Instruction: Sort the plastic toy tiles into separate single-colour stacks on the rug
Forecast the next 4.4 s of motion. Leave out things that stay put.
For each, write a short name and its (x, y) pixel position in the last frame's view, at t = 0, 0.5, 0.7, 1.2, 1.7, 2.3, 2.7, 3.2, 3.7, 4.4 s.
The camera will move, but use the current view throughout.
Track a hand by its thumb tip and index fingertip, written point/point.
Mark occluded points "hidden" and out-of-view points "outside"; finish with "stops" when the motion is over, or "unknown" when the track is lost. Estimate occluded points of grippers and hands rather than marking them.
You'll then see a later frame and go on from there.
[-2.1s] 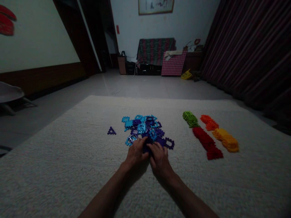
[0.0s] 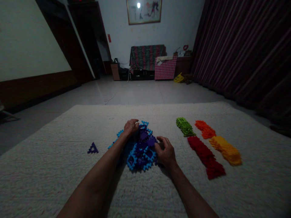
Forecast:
pile of blue and purple tiles: (141, 148) (141, 148) (139, 147) (136, 147) (141, 147) (142, 147) (143, 144) (143, 145) (141, 144) (136, 145)
left hand: (137, 124)/(138, 121) (141, 123)/(143, 122) (125, 128)/(128, 128) (105, 143)/(105, 140) (128, 142)/(129, 139) (137, 147)/(135, 142) (143, 151)/(140, 142) (146, 153)/(147, 147) (147, 148)/(144, 141) (154, 160)/(157, 157)
right hand: (156, 143)/(156, 139) (155, 143)/(155, 139) (156, 144)/(154, 140) (154, 146)/(155, 140) (153, 151)/(156, 142) (158, 161)/(160, 146) (158, 163)/(155, 152) (163, 168)/(160, 152) (151, 136)/(153, 129) unknown

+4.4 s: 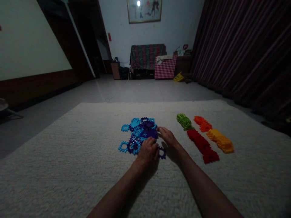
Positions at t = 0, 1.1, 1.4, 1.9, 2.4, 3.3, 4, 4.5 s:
solid purple square tile: hidden (147, 124) (147, 124) (147, 124) (147, 124) (150, 123) (162, 124) (160, 126)
left hand: (158, 149)/(160, 147) (158, 146)/(159, 147) (157, 145)/(159, 144) (152, 141)/(152, 134) (153, 141)/(150, 133) (152, 141)/(151, 133) (152, 141)/(151, 134) (151, 140)/(152, 135)

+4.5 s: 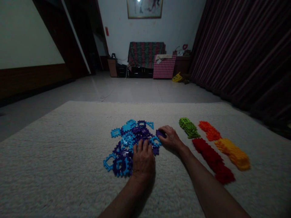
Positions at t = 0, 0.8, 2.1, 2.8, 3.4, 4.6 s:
solid purple square tile: (161, 133) (163, 131) (164, 126) stops
left hand: (150, 152)/(151, 145) (157, 157)/(159, 149) (154, 155)/(155, 149) (155, 156)/(160, 150) (150, 154)/(153, 152) (155, 158)/(158, 157)
right hand: (159, 135)/(157, 130) (161, 134)/(160, 127) (164, 129)/(162, 124) (162, 129)/(162, 125) (163, 129)/(162, 125) (168, 129)/(164, 126)

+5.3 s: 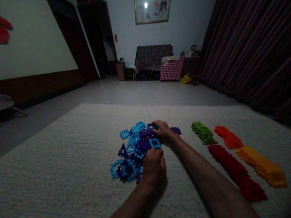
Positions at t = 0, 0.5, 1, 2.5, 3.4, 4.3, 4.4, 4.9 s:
solid light blue square tile: hidden hidden (140, 126) (143, 123) (161, 149) (171, 164) (171, 164) (174, 160)
left hand: (159, 156)/(164, 154) (160, 156)/(164, 155) (157, 152)/(163, 150) (137, 138)/(141, 133) (162, 152)/(164, 146) (165, 166)/(168, 158) (165, 167)/(169, 157) (162, 164)/(169, 153)
right hand: (154, 129)/(151, 124) (169, 130)/(168, 127) (164, 126)/(162, 124) (145, 120)/(142, 115) (164, 146)/(158, 143) (173, 171)/(167, 158) (172, 171)/(167, 158) (177, 162)/(170, 158)

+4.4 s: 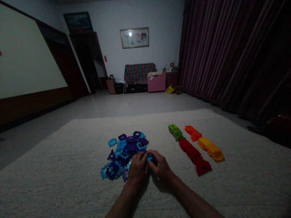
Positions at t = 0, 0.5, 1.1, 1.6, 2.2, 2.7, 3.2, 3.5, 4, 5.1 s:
solid light blue square tile: (150, 158) (151, 155) (156, 157) (157, 157) (159, 158) (161, 158) (159, 159) stops
solid light blue square tile: hidden (156, 196) (156, 196) (156, 196) (156, 196) (156, 196) (156, 196) (156, 196) (156, 196) (154, 188)
left hand: (146, 162)/(149, 154) (143, 159)/(148, 150) (148, 163)/(147, 155) (148, 163)/(147, 153) (146, 157)/(147, 162) (150, 170)/(148, 155) (149, 170)/(150, 157) (147, 169)/(149, 155) (140, 155)/(142, 159) (148, 163)/(149, 165)
right hand: (150, 163)/(146, 154) (153, 155)/(149, 153) (157, 156)/(153, 147) (158, 163)/(153, 148) (159, 151)/(154, 151) (167, 167)/(159, 158) (166, 165)/(157, 162) (161, 164)/(155, 160) unknown

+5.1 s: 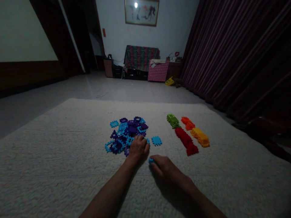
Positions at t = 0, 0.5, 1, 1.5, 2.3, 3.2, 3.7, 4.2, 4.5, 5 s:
solid light blue square tile: (156, 140) (156, 140) (156, 141) (156, 141) (157, 120) stops
solid light blue square tile: (152, 161) (161, 154) (159, 146) (156, 138) (157, 118) stops
light blue open frame tile: hidden hidden hidden hidden (141, 129) (141, 129) (141, 129) (142, 128) (152, 117) (157, 119)
right hand: (152, 166)/(149, 165) (164, 161)/(158, 151) unknown

